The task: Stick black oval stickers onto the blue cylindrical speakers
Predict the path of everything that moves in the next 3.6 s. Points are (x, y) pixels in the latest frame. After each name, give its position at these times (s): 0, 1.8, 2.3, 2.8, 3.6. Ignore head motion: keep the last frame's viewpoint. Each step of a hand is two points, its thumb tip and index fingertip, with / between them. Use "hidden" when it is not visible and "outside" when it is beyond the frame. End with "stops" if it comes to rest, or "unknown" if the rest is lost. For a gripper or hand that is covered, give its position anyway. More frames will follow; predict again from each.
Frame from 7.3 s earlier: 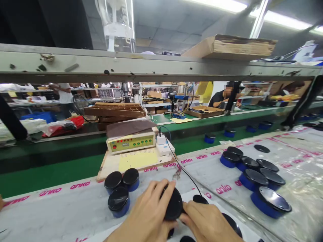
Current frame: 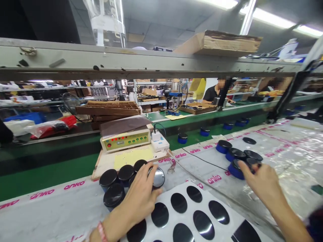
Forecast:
blue speaker with black top: (156, 177) (150, 179) stops
blue speaker with black top: (238, 169) (167, 192) (176, 195) (150, 147) hidden
blue speaker with black top: (182, 138) (182, 138) (182, 138) (182, 138) (167, 152)
thin black charging cable: (202, 160) hidden hidden (195, 162) (163, 135)
left hand: (156, 188)/(158, 166) (166, 218)/(182, 210) (169, 212)/(179, 216) (155, 161)/(159, 139) (159, 140)/(169, 142)

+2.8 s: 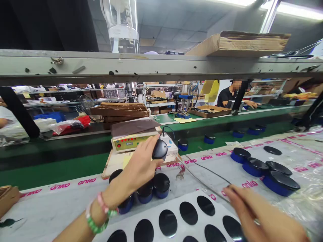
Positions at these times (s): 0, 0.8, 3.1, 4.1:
blue speaker with black top: (159, 150) hidden (162, 165) (162, 165)
blue speaker with black top: (183, 145) (175, 155) (180, 175) hidden
blue speaker with black top: (240, 155) (240, 155) (240, 155) (167, 186)
thin black charging cable: (207, 169) (173, 138) (212, 157) (183, 162)
left hand: (164, 165)/(168, 143) (169, 143)/(178, 145) (187, 188)/(187, 166) (159, 167)/(174, 167)
right hand: (231, 183)/(230, 185) (178, 147)/(189, 149) (250, 142)/(257, 153) (194, 192)/(192, 204)

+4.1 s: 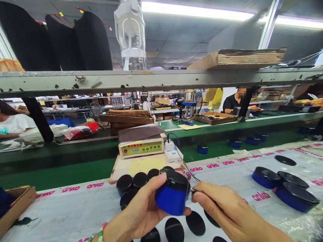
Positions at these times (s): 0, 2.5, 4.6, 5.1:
blue speaker with black top: (173, 192) (111, 205) stops
thin black charging cable: (188, 169) (203, 171) hidden hidden
left hand: (165, 172)/(179, 173) (120, 207)/(113, 187) (169, 228)/(169, 233) (171, 229)/(175, 232)
right hand: (199, 198)/(198, 210) (201, 145)/(208, 147) unknown

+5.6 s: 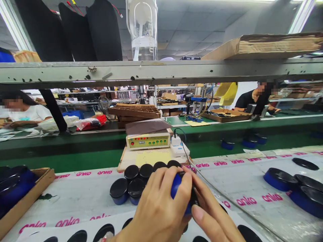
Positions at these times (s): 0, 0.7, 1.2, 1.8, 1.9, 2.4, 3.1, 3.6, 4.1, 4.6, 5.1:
blue speaker with black top: (119, 191) (119, 191) (119, 191) (119, 191) (119, 191) (119, 191) (119, 191) (119, 191) (120, 191) (131, 179) (132, 177)
blue speaker with black top: (184, 193) (181, 196) (147, 154) (187, 166) (192, 167) stops
blue speaker with black top: (132, 173) (132, 173) (132, 173) (132, 173) (132, 173) (131, 174) (127, 161) (119, 166) (81, 187) stops
thin black charging cable: (189, 161) (187, 160) (209, 176) (222, 163) (222, 163) (215, 167) (215, 167) (215, 167) (215, 167) (215, 167) (220, 167)
left hand: (182, 194)/(190, 176) (191, 207)/(185, 171) (169, 158)/(160, 147) unknown
right hand: (193, 207)/(184, 171) (202, 211)/(189, 178) (231, 201)/(228, 203) (216, 180)/(217, 188) (215, 181)/(217, 188) (156, 175)/(149, 165) (133, 162)/(124, 151) (118, 163)/(116, 154) (134, 206)/(130, 183) (219, 194)/(206, 188) (237, 198)/(234, 201)

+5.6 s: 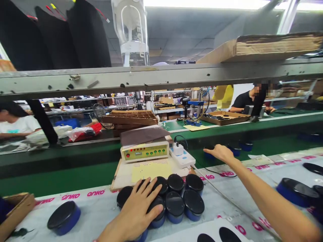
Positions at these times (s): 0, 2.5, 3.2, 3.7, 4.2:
blue speaker with black top: (210, 154) outside outside outside (109, 236)
thin black charging cable: (217, 173) (198, 188) (195, 180) (199, 180) (203, 180)
left hand: (161, 207)/(162, 185) outside/(172, 218) outside/(177, 234) outside outside/(116, 214)
right hand: (204, 146)/(212, 148) outside/(174, 205) outside/(172, 213) unknown

